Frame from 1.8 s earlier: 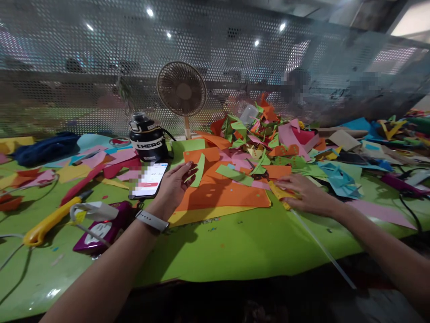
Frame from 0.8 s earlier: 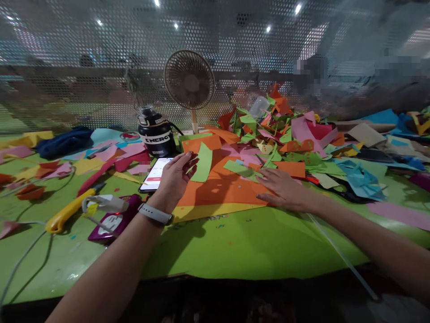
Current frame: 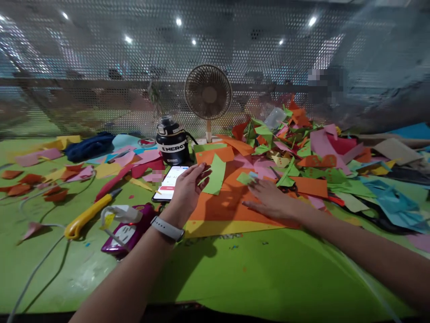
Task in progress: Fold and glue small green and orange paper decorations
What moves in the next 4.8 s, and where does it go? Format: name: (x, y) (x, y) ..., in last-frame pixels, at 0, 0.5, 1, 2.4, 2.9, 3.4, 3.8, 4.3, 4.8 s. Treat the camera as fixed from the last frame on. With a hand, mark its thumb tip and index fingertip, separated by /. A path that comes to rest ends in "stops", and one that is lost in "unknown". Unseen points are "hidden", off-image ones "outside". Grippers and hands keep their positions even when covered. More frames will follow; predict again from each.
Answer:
orange and green paper decoration: (215, 165) (222, 169) (224, 170) (236, 180) (227, 179) stops
green paper strip: (246, 179) (254, 189) (265, 202) stops
left hand: (207, 165)/(204, 165) (216, 171)/(213, 172) (216, 173)/(214, 173) (229, 184)/(230, 186) (235, 185)/(234, 185) (235, 188)/(236, 185) (236, 188)/(237, 185) (236, 188)/(237, 188) (237, 189)/(235, 185)
right hand: (243, 206)/(243, 187) (248, 206)/(244, 187) (249, 189)/(251, 178) (252, 171)/(242, 173) (232, 180)/(228, 173) (225, 188)/(228, 172) (226, 189)/(228, 172) (226, 187)/(226, 171) (224, 191)/(227, 172)

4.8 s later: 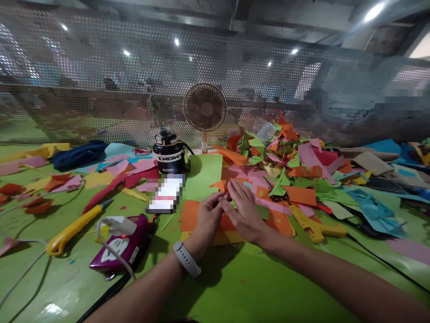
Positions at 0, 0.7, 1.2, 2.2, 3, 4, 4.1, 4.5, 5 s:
orange and green paper decoration: (221, 188) (237, 191) (241, 197) (244, 200) (245, 201) stops
left hand: (233, 198)/(231, 194) (242, 200)/(237, 202) (243, 203)/(237, 204) (240, 202)/(223, 183) (243, 204)/(240, 201) (246, 205)/(240, 203) (245, 204)/(238, 199) (245, 205)/(239, 203) (247, 207)/(242, 204)
right hand: (220, 200)/(223, 182) (246, 185)/(238, 186) (249, 194)/(241, 194) (251, 197)/(244, 197) (251, 198)/(244, 200) (255, 196)/(247, 192) (255, 195)/(249, 193) (256, 196)/(253, 193) (252, 201)/(249, 202)

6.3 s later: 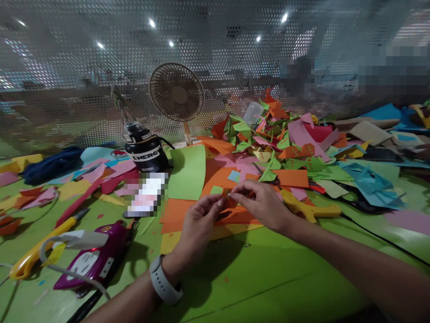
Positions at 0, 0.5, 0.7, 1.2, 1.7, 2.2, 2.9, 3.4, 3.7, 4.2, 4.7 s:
yellow hot glue gun: (307, 210) (307, 210) (307, 210) (307, 210) (307, 210) (307, 210) (307, 210) (307, 210) (307, 210) (307, 210) (315, 220)
right hand: (232, 194)/(231, 197) (231, 194)/(232, 198) (231, 194)/(232, 198) (231, 194)/(232, 198) (232, 194)/(232, 198) (233, 194)/(232, 198) (234, 189)/(230, 184) (235, 188)/(231, 183) (244, 172)/(240, 170) (324, 197)/(305, 186) (329, 221)/(307, 205)

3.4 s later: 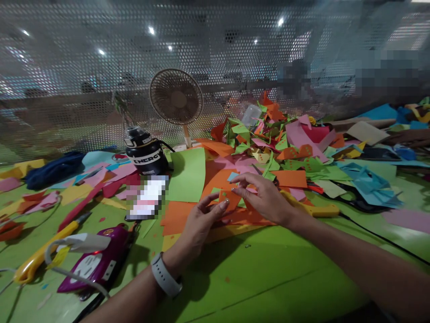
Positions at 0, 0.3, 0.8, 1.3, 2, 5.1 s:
yellow hot glue gun: (306, 208) (306, 208) (306, 208) (315, 221) (249, 198) (249, 208)
orange and green paper decoration: (228, 198) (231, 194) (233, 195) (232, 195) (224, 184) (224, 185)
left hand: (230, 203)/(224, 200) (227, 200)/(223, 202) (223, 198)/(219, 199) (222, 198)/(218, 199) (214, 191)/(213, 192) (214, 191)/(214, 193)
right hand: (234, 189)/(230, 185) (242, 174)/(239, 171) (321, 197)/(303, 186) (328, 221)/(306, 205) (236, 208)/(237, 204) (239, 211)/(249, 210)

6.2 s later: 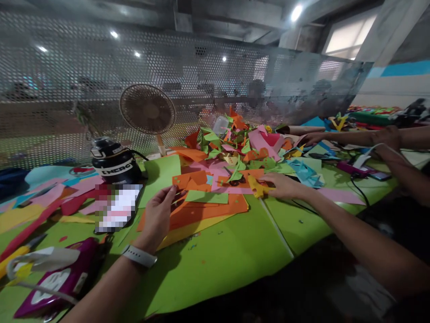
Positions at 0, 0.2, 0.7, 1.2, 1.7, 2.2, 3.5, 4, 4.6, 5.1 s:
orange and green paper decoration: (190, 180) (192, 182) (187, 180) (192, 181) (192, 182) (194, 186) (193, 190) (201, 190) stops
left hand: (178, 186)/(178, 189) (180, 187)/(180, 189) (176, 185)/(176, 187) (178, 186)/(178, 188) (180, 187)/(180, 189) (189, 191)/(189, 194) (193, 192)/(193, 193) (198, 194)/(197, 196) (202, 199)/(196, 199) (202, 198)/(196, 198)
right hand: (264, 192)/(256, 185) (246, 206)/(240, 188) (217, 197)/(214, 185) (206, 196)/(209, 190) (223, 167)/(218, 171) (207, 182)/(198, 180) (196, 204)/(191, 189) (207, 182)/(201, 178) stops

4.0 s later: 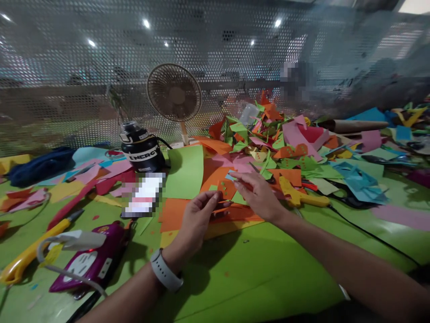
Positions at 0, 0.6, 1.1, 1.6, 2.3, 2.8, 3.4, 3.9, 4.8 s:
orange and green paper decoration: (226, 190) (227, 191) (227, 191) (225, 194) (225, 195) (224, 189) (215, 194) (212, 194) (211, 193)
left hand: (225, 195)/(221, 196) (229, 202)/(220, 199) (228, 200)/(220, 198) (231, 200)/(224, 204) (228, 199)/(224, 203) (216, 190)/(212, 193) (228, 198)/(224, 198) (222, 194)/(220, 195) (225, 197)/(222, 195)
right hand: (234, 181)/(226, 175) (235, 183)/(226, 176) (236, 183)/(229, 175) (233, 187)/(226, 178) (233, 188)/(226, 178) (236, 180)/(234, 178) (231, 188)/(231, 192) (322, 159)/(315, 157) unknown

